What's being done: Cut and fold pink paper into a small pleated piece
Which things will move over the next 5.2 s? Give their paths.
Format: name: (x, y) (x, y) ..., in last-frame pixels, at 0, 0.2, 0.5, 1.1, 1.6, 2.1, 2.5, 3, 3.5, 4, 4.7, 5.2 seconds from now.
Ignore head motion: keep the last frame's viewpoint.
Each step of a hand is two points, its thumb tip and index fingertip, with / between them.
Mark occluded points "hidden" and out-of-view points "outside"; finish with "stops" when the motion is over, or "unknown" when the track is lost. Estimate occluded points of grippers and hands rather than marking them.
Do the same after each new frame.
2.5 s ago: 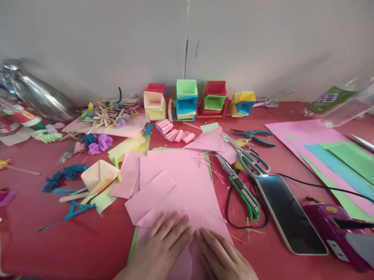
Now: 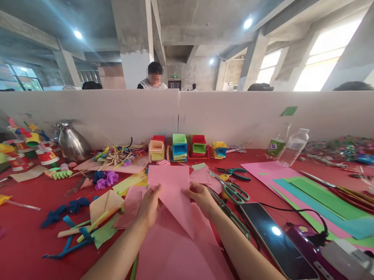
angled piece of pink paper: (172, 191) (172, 193) (173, 191) (171, 191) (168, 186) (169, 180) (160, 170) (152, 170) (170, 183) (170, 227) (173, 214) (173, 224)
right hand: (183, 188)/(185, 191) (183, 190)/(183, 194) (186, 187)/(186, 192) (179, 191)/(179, 189) (179, 191)/(179, 193) (184, 188)/(190, 195) (182, 193)/(186, 199) (187, 189)/(188, 196) (191, 188)/(190, 183) (195, 228)/(185, 224) (189, 230)/(192, 232) (190, 223)/(198, 232)

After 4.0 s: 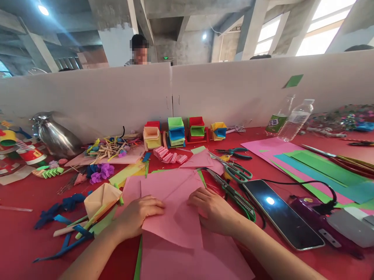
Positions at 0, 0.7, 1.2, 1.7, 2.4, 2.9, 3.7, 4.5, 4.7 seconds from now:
angled piece of pink paper: (174, 213) (176, 201) (177, 210) (176, 207) stops
left hand: (159, 227)/(172, 213) (161, 213)/(162, 218) (156, 228)/(159, 219) (159, 222)/(160, 206) (154, 221)/(158, 201) (154, 220)/(158, 201) (154, 220)/(157, 200) stops
right hand: (200, 211)/(189, 209) (194, 215)/(197, 216) (195, 208)/(203, 215) (196, 208)/(206, 212) (198, 209)/(206, 211) (196, 209)/(195, 200) (203, 210)/(193, 193) stops

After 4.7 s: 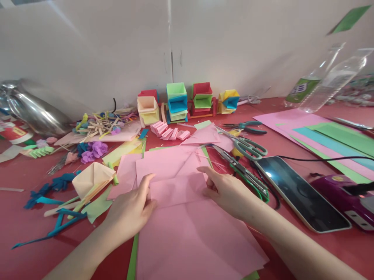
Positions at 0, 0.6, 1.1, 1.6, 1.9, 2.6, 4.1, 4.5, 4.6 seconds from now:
left hand: (151, 199)/(154, 179) (151, 200)/(154, 178) (151, 200)/(155, 178) (152, 198)/(164, 177) (159, 207)/(167, 177) (186, 275)/(188, 201) outside/(161, 208) (168, 174)/(172, 163) (162, 164)/(164, 156)
right hand: (209, 189)/(197, 171) (204, 189)/(189, 179) (206, 191)/(190, 185) (204, 190)/(191, 185) (203, 188)/(191, 185) (206, 190)/(192, 186) (220, 214)/(199, 208) (190, 183)/(181, 177) (187, 183)/(183, 170)

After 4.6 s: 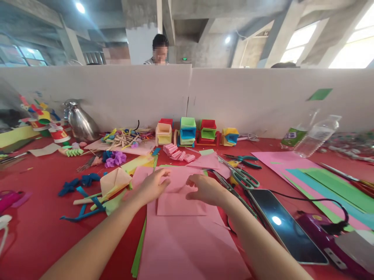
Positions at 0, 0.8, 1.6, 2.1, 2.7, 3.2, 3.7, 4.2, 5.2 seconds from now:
angled piece of pink paper: (181, 201) (186, 175) (174, 181) (174, 179) (173, 186) (173, 195) (173, 181) (178, 183) (173, 185)
left hand: (171, 178)/(172, 173) (168, 184)/(176, 169) (164, 170)/(164, 170) (170, 178)/(162, 160) (170, 188)/(177, 181) (173, 195)/(176, 196) (145, 163)/(143, 165) (146, 158)/(145, 158) (165, 183)/(175, 176)
right hand: (188, 198)/(186, 187) (194, 179)/(191, 176) (190, 172)/(187, 173) (188, 177)/(187, 183) (186, 187)/(181, 185) (183, 195)/(178, 196) (197, 176)/(195, 183) (199, 174)/(199, 180) (200, 165)/(194, 178)

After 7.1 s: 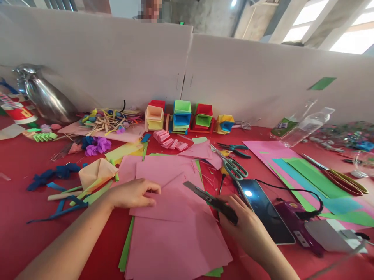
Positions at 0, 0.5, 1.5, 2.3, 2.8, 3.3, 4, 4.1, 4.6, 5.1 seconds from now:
angled piece of pink paper: (164, 201) (167, 202) (166, 213) stops
green and black utility knife: (214, 204) (214, 229) (214, 236) (213, 234) (214, 237) (211, 240) (206, 241) (202, 240) (201, 246) (195, 243)
left hand: (155, 203)/(157, 204) (158, 203)/(175, 190) (169, 225)/(185, 214) unknown
right hand: (222, 212)/(214, 201) (222, 233)/(212, 220) (230, 242)/(216, 227) (229, 242)/(214, 227) (230, 247)/(216, 230) (224, 250)/(211, 233) (219, 251)/(206, 234) (218, 251)/(204, 234) (217, 260)/(203, 240) (212, 256)/(198, 237)

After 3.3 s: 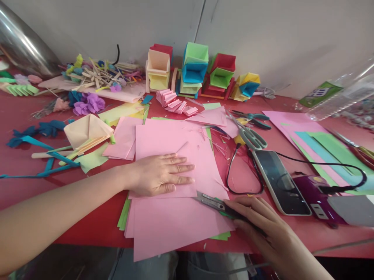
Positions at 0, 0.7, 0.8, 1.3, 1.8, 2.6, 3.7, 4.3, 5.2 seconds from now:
green and black utility knife: (226, 208) (219, 209) (215, 208) (213, 214) (207, 210) (205, 213) (184, 211) (175, 211) (243, 153)
left hand: (175, 189)/(193, 181) (174, 187)/(193, 181) (174, 187)/(193, 181) (174, 187)/(193, 180) (175, 186)/(193, 180) (175, 187)/(192, 180) (175, 186)/(193, 180) (176, 185)/(192, 180) (170, 167)/(187, 148)
right hand: (236, 219)/(222, 201) (231, 219)/(217, 203) (230, 219)/(215, 202) (228, 227)/(214, 208) (223, 223)/(208, 205) (215, 226)/(203, 207) (200, 222)/(184, 208) (190, 219)/(174, 207) (249, 163)/(245, 149)

